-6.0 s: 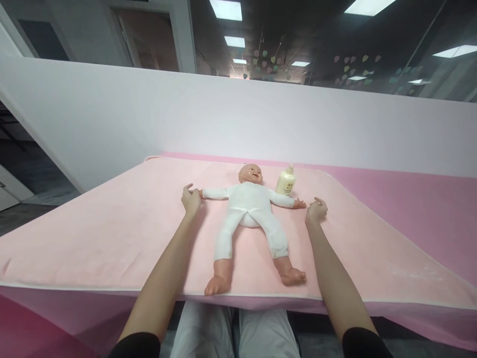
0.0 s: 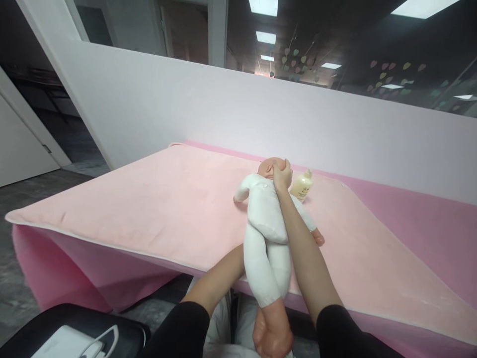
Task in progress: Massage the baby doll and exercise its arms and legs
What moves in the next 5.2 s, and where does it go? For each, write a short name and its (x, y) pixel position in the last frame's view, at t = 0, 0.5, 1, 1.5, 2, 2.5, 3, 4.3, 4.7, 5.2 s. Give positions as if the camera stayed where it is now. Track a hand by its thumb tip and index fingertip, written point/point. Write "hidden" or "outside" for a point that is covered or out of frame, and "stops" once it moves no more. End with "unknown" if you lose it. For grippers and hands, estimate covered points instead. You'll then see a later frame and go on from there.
baby doll with white cloth body: (267, 217) (260, 214) (258, 215) stops
right hand: (276, 161)/(286, 159) (274, 164)/(283, 163) (268, 179)/(280, 182) (277, 204)/(272, 199) (259, 220)/(266, 222) (260, 220)/(266, 222) (274, 207)/(267, 211) (264, 209)/(264, 212) (264, 208)/(265, 211) (270, 203)/(270, 194)

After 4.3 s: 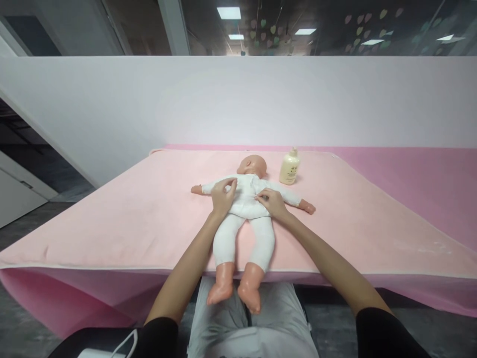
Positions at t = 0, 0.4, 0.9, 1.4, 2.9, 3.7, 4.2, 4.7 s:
left hand: (235, 181)/(238, 181) (246, 195)/(247, 186) (246, 194)/(246, 191) (249, 186)/(248, 193) (242, 183)/(244, 181) (232, 181)/(235, 178) stops
right hand: (255, 197)/(255, 200) (254, 196)/(256, 199) (259, 190)/(258, 181) (258, 190)/(257, 191) (257, 183)/(256, 181) (261, 183)/(256, 181) stops

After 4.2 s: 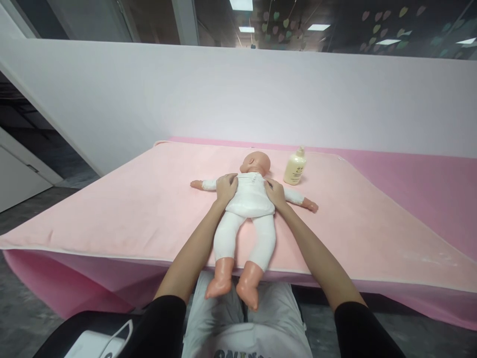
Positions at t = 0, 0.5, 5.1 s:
baby doll with white cloth body: (250, 201) (250, 201) (277, 188)
left hand: (236, 178)/(239, 175) (236, 178)/(238, 175) (254, 138)/(255, 119)

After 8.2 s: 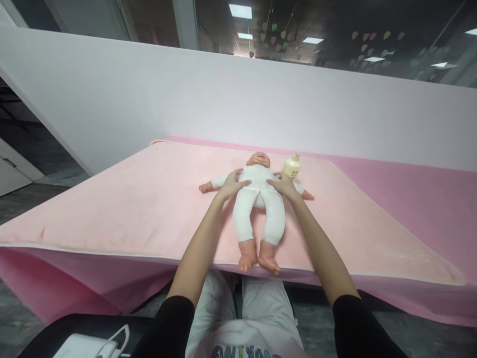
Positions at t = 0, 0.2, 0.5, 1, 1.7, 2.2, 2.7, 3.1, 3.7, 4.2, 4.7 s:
baby doll with white cloth body: (258, 186) (256, 190) (256, 190) (254, 194) (255, 199) (256, 199) stops
left hand: (252, 183)/(246, 169) (249, 186)/(247, 178) (248, 190)/(249, 178) (247, 168)/(247, 164) (255, 154)/(255, 149) (251, 154)/(255, 150) (250, 154)/(255, 150) (254, 154)/(256, 150) (259, 165)/(256, 151) stops
right hand: (267, 181)/(272, 174) (265, 183)/(270, 177) (265, 181)/(268, 175) (260, 154)/(262, 151) (259, 155)/(259, 150) (262, 155)/(260, 150) (263, 156)/(259, 151) (259, 154)/(259, 151) (260, 165)/(260, 152) stops

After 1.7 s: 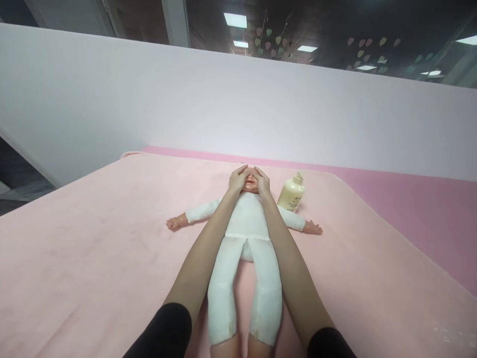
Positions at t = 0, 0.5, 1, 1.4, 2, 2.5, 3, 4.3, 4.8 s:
left hand: (247, 171)/(248, 165) (243, 172)/(247, 166) (242, 172)/(247, 167) (246, 172)/(248, 166) (251, 189)/(248, 168) (249, 184)/(247, 170) (248, 189)/(246, 169) (222, 213)/(229, 211) (222, 213)/(228, 211)
right hand: (253, 173)/(252, 167) (256, 173)/(253, 167) (258, 174)/(253, 168) (253, 172)/(253, 168) (253, 190)/(253, 171) (254, 190)/(253, 171) (252, 189)/(254, 171) (278, 220)/(269, 214) (278, 219)/(270, 215)

